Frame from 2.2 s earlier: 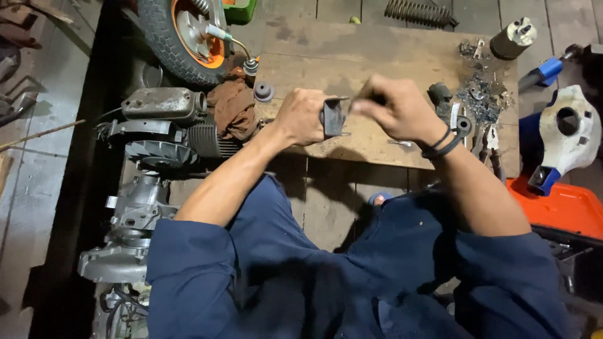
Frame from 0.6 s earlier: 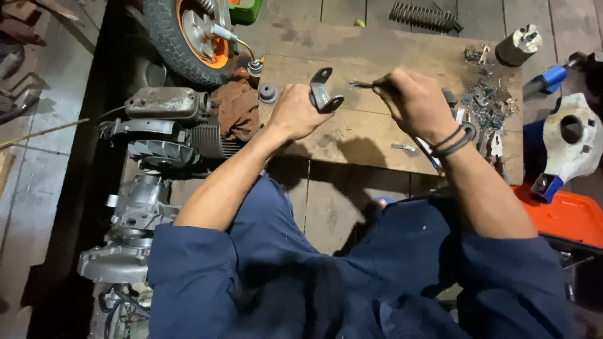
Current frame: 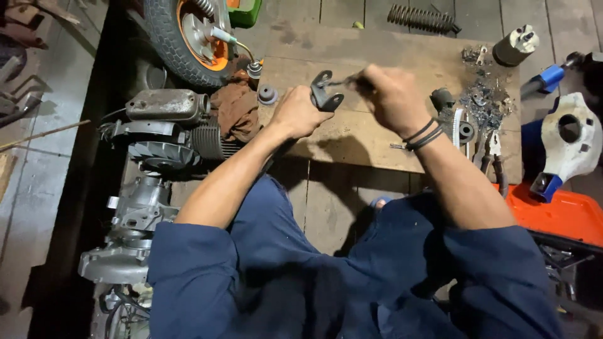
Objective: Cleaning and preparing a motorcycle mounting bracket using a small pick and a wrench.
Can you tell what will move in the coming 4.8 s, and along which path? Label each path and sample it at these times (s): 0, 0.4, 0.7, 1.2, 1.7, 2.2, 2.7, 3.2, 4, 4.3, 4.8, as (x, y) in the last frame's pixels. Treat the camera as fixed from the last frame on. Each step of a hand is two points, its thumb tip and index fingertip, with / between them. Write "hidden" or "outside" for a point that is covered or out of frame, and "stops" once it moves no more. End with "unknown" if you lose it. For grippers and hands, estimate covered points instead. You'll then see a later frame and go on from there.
grey shock absorber with U-shaped bracket: (320, 96) (317, 95) (318, 94) (323, 97) (320, 95) (316, 91) (315, 91) (318, 92) (319, 91) (312, 85) (318, 89)
small wire brush pick: (343, 82) (358, 56) (362, 53) (344, 74) (337, 80) (356, 63) (338, 67) (335, 87) (332, 80) (349, 64) (330, 79)
right hand: (352, 82)/(358, 83) (368, 59)/(382, 69) (372, 55)/(385, 65) (355, 72)/(365, 73) (347, 82)/(353, 81) (366, 64)/(381, 72) (356, 70)/(354, 66) (345, 92)/(353, 77) (344, 83)/(347, 76) (362, 71)/(365, 67) (339, 84)/(344, 76)

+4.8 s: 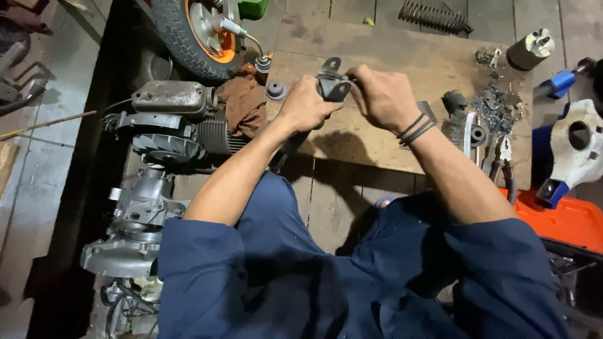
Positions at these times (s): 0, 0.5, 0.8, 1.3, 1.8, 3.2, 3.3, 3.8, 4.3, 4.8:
small wire brush pick: (341, 77) (372, 53) (359, 64) (363, 52) (357, 51) (365, 68) (361, 70) (364, 67) (342, 81) (355, 77)
right hand: (349, 82)/(355, 74) (385, 57)/(390, 57) (371, 67)/(379, 67) (369, 55)/(380, 60) (369, 62)/(378, 65) (377, 75)/(385, 77) (372, 77)/(380, 78) (378, 75)/(380, 72) (356, 84)/(366, 85) (373, 77)/(383, 86)

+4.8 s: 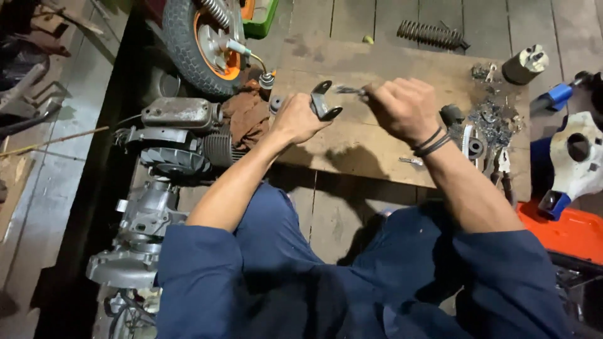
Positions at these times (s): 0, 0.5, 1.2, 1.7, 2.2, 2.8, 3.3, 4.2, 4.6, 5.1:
grey shock absorber with U-shaped bracket: (319, 105) (321, 108) (331, 114) stops
small wire brush pick: (352, 91) (366, 95) (353, 116) (362, 112) (366, 102) (360, 116) (353, 113) (362, 115) (358, 116) (349, 121)
left hand: (333, 120)/(316, 120) (324, 114)/(316, 109) (322, 101)/(325, 98) (322, 107)/(327, 98) (323, 113)/(327, 104) (326, 103)/(331, 100) (325, 105)/(331, 96) (320, 107)/(329, 97) (319, 112)/(327, 100) (326, 109)/(327, 101)
right hand: (369, 91)/(379, 100) (381, 96)/(383, 93) (356, 118)/(364, 108) (365, 113)/(369, 105) (373, 104)/(376, 94) (350, 129)/(353, 122) (355, 110)/(366, 104) (367, 109)/(382, 109) (366, 113)/(375, 110) (351, 119)/(364, 119)

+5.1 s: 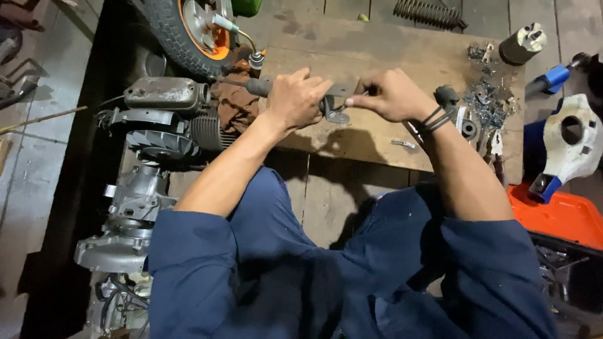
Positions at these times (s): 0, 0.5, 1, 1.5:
grey shock absorber with U-shaped bracket: (327, 101) (332, 105) (333, 107) (338, 110)
small wire brush pick: (348, 105) (365, 98) (373, 87) (368, 104)
left hand: (324, 92)/(325, 83) (324, 88)/(320, 92) (325, 89)/(320, 92) (330, 90)/(325, 95)
right hand: (349, 102)/(363, 103) (372, 94)/(382, 96) (378, 79)/(397, 75) (378, 98)/(386, 100)

